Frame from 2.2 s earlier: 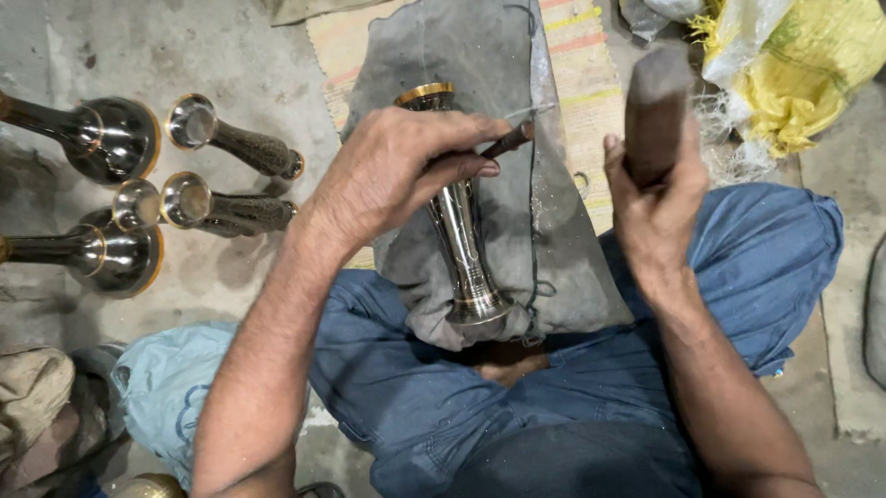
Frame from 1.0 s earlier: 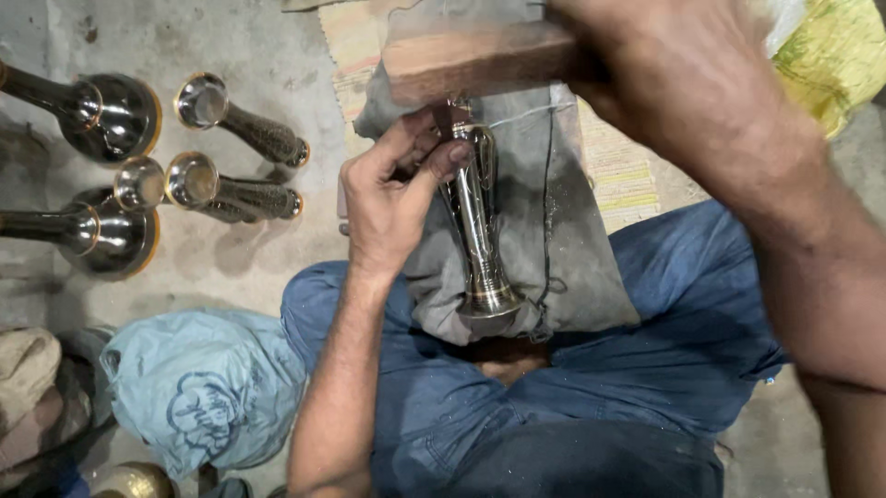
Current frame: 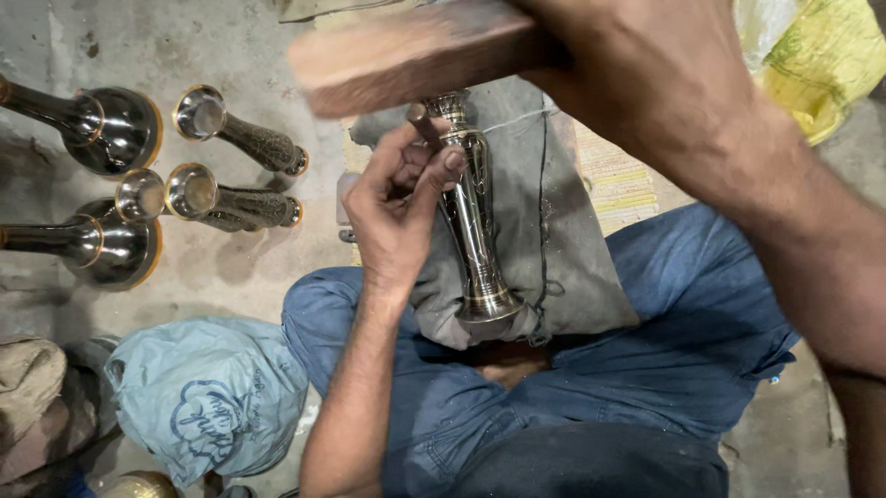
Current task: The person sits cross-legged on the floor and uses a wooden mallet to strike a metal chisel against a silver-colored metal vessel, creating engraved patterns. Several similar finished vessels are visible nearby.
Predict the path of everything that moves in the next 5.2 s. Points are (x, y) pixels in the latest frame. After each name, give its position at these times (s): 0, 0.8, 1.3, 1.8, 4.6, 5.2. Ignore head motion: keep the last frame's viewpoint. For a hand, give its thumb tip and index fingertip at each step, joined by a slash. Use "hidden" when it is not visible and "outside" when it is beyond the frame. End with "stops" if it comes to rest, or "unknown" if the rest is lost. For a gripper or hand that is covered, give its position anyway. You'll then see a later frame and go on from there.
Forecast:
wooden block mallet: (450, 53) (603, 146) (550, 41) (413, 50) (421, 125) (527, 59)
thin metal chisel: (431, 134) (489, 164) (439, 149) (409, 160) (430, 180) (451, 154)
left hand: (450, 157)/(432, 124) (482, 187)/(489, 142) (453, 173)/(441, 138) (434, 176)/(413, 151) (437, 187)/(416, 190) (464, 180)/(442, 149)
right hand: (533, 57)/(540, 6) (628, 142)/(644, 128) (579, 78)/(605, 32) (539, 49)/(551, 34) (499, 58)/(455, 31) (583, 104)/(595, 66)

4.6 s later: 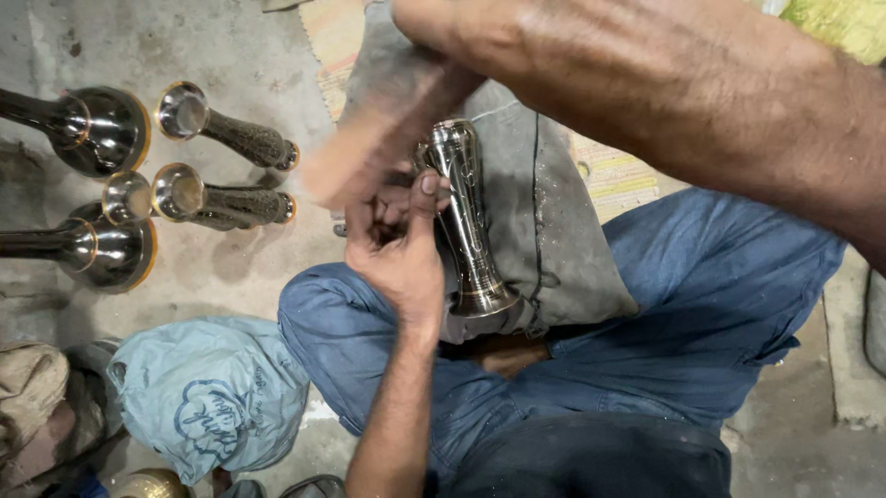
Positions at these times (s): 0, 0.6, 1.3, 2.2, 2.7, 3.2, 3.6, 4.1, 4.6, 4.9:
wooden block mallet: (401, 118) (514, 41) (601, 172) (487, 98) (407, 89) (446, 162) (447, 95) (552, 103) (652, 118) (546, 94)
thin metal chisel: (419, 173) (440, 144) (506, 167) (436, 168) (410, 185) (421, 180) (430, 177) (471, 153) (513, 163) (403, 150)
left hand: (427, 179)/(405, 184) (455, 171)/(431, 140) (503, 191)/(510, 145) (451, 182)/(434, 151) (435, 191)/(416, 192) (437, 204)/(414, 210) (451, 183)/(425, 173) (485, 176)/(467, 135) (507, 194)/(507, 151) (419, 167)/(403, 133)
right hand: (481, 42)/(432, 15) (574, 87)/(585, 46) (625, 179)/(638, 165) (565, 83)/(564, 40) (497, 74)/(496, 47) (516, 91)/(520, 66) (545, 84)/(557, 50) (601, 124)/(616, 86) (602, 166)/(620, 151) (523, 154)/(555, 81)

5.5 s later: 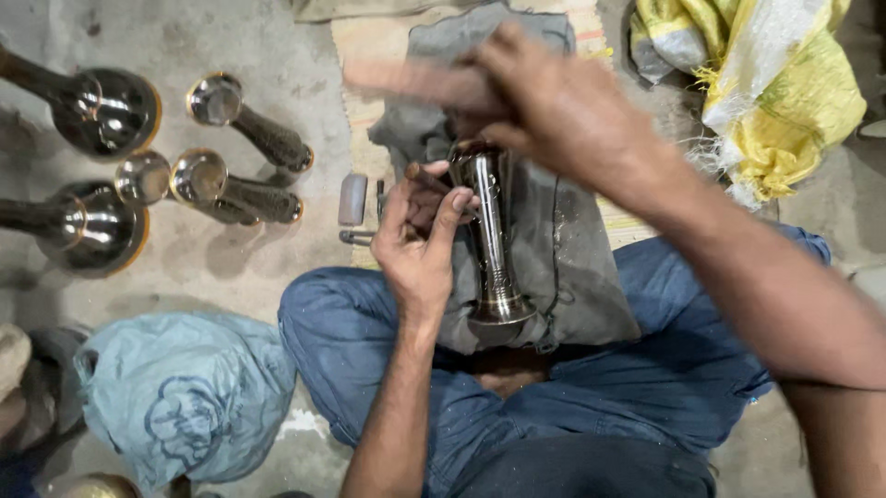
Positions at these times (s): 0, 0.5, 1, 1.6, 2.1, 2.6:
wooden block mallet: (443, 86) (478, 116) (395, 135) (439, 137) (506, 116) (598, 172)
thin metal chisel: (436, 187) (451, 183) (429, 205) (440, 193) (466, 181) (512, 189)
left hand: (458, 198)/(436, 169) (467, 197)/(450, 166) (454, 205)/(430, 203) (459, 198)/(438, 200) (480, 196)/(457, 167) (517, 213)/(520, 167)
right hand: (481, 139)/(486, 64) (544, 72)/(548, 54) (490, 84)/(482, 66) (508, 75)/(508, 66) (598, 95)/(592, 63) (620, 166)/(644, 166)

